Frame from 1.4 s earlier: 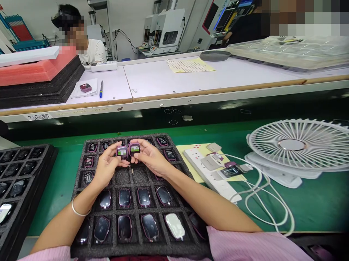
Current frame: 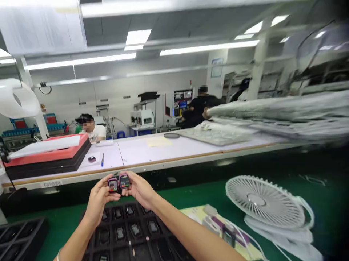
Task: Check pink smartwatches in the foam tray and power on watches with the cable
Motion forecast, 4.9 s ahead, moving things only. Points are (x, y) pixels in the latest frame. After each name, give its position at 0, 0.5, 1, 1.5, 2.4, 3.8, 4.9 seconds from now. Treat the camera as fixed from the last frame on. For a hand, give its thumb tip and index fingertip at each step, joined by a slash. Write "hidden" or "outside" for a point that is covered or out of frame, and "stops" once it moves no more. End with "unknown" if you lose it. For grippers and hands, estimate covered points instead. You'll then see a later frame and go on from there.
pink smartwatch: (113, 185) (113, 125) (112, 117) (114, 122) (123, 176) (126, 211) (125, 214)
pink smartwatch: (125, 181) (126, 122) (126, 113) (126, 119) (135, 174) (138, 210) (137, 213)
left hand: (119, 183)/(120, 173) (109, 127)/(112, 114) (117, 125)/(111, 105) (119, 129)/(112, 110) (129, 182)/(124, 164) (129, 216)/(125, 200) (130, 222)/(124, 204)
right hand: (135, 173)/(128, 175) (126, 123)/(122, 115) (127, 124)/(122, 105) (127, 128)/(123, 111) (136, 183)/(131, 166) (138, 216)/(134, 203) (138, 221)/(134, 205)

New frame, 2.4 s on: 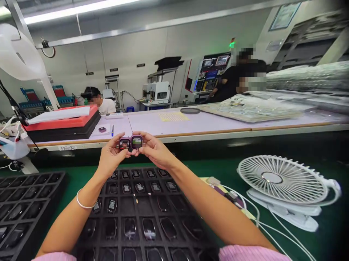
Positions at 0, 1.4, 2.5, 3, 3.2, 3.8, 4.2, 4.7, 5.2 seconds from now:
pink smartwatch: (124, 144) (127, 174) (125, 176) (127, 178) stops
pink smartwatch: (137, 142) (138, 173) (137, 175) (138, 176) stops
left hand: (131, 150)/(125, 133) (130, 177)/(126, 166) (130, 182)/(125, 169) (130, 181)/(127, 171) (130, 180)/(128, 173) (130, 179)/(128, 175) (131, 179)/(128, 173) (130, 181)/(128, 172) (132, 181)/(129, 174)
right hand: (138, 150)/(133, 135) (138, 178)/(134, 168) (137, 181)/(134, 170) (138, 181)/(134, 171) (137, 179)/(134, 172) (137, 176)/(135, 174) (136, 178)/(134, 173) (136, 179)/(134, 172) (137, 176)/(136, 172)

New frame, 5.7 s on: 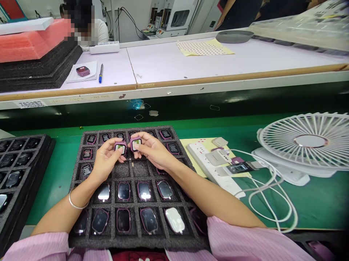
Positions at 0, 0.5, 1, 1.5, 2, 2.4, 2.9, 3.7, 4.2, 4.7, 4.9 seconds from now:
left hand: (125, 148)/(122, 140) (126, 151)/(121, 139) (127, 152)/(122, 139) (125, 149)/(121, 140) (127, 152)/(121, 138) (124, 151)/(122, 140) (120, 143)/(120, 140) (123, 151)/(120, 133) (118, 145)/(120, 135) (123, 148)/(116, 136) (121, 150)/(119, 140)
right hand: (132, 145)/(131, 138) (133, 147)/(131, 137) (133, 146)/(132, 138) (132, 147)/(132, 139) (132, 151)/(132, 137) (135, 142)/(133, 138) (136, 141)/(133, 136) (135, 148)/(132, 132) (135, 143)/(134, 138) (138, 145)/(131, 136) (134, 156)/(129, 135)

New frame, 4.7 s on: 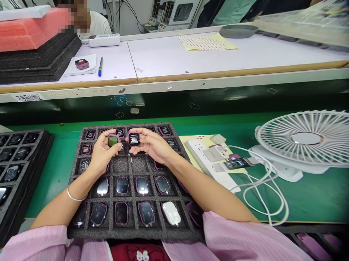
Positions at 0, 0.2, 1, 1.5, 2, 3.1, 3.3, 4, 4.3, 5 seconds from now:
pink smartwatch: (113, 141) (114, 143) hidden hidden (118, 155) stops
pink smartwatch: (134, 138) (132, 140) (137, 156) stops
pink smartwatch: (159, 165) (159, 165) (159, 165) (159, 165) (159, 165) (159, 152) (159, 150) (91, 101) (91, 99) (97, 100)
pink smartwatch: hidden hidden hidden (175, 162) (175, 162) (179, 146) (180, 145) (114, 104) (115, 102) (123, 97)
left hand: (122, 143)/(116, 131) (120, 145)/(118, 136) (141, 166)/(136, 154) (142, 168)/(136, 154) (100, 167)/(94, 149) (162, 152)/(153, 148) (161, 153)/(157, 148) (112, 104)/(109, 93) (106, 104)/(101, 87) (111, 103)/(103, 87)
right hand: (137, 140)/(131, 132) (133, 151)/(128, 131) (162, 152)/(158, 147) (176, 159)/(178, 159) (172, 163)/(172, 159) (176, 145)/(175, 142) (181, 143)/(177, 136) (122, 105)/(116, 92) (121, 102)/(114, 89) (129, 96)/(121, 84)

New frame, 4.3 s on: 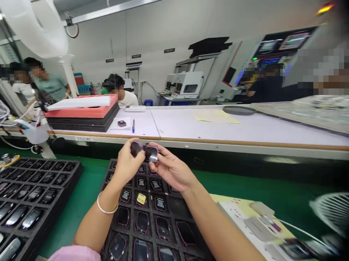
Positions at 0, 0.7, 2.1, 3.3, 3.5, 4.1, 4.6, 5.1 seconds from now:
pink smartwatch: (151, 154) (156, 151) (158, 155) stops
right hand: (156, 155)/(150, 145) (161, 152)/(155, 142) (163, 154)/(156, 145) stops

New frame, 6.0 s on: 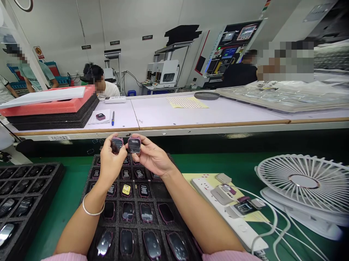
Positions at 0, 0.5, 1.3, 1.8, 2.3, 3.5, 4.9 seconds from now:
pink smartwatch: (117, 144) (117, 145) (118, 146) (118, 146) (118, 146) (119, 146) (124, 142)
left hand: (126, 146)/(118, 134) (124, 147)/(120, 135) (125, 148)/(120, 135) (125, 148)/(120, 136) (126, 148)/(121, 136) (128, 147)/(122, 136) (120, 138)/(121, 131)
right hand: (139, 145)/(132, 137) (141, 147)/(133, 137) (141, 150)/(130, 139) (142, 150)/(131, 139) (142, 150)/(131, 140) (142, 149)/(130, 141) (146, 135)/(139, 133)

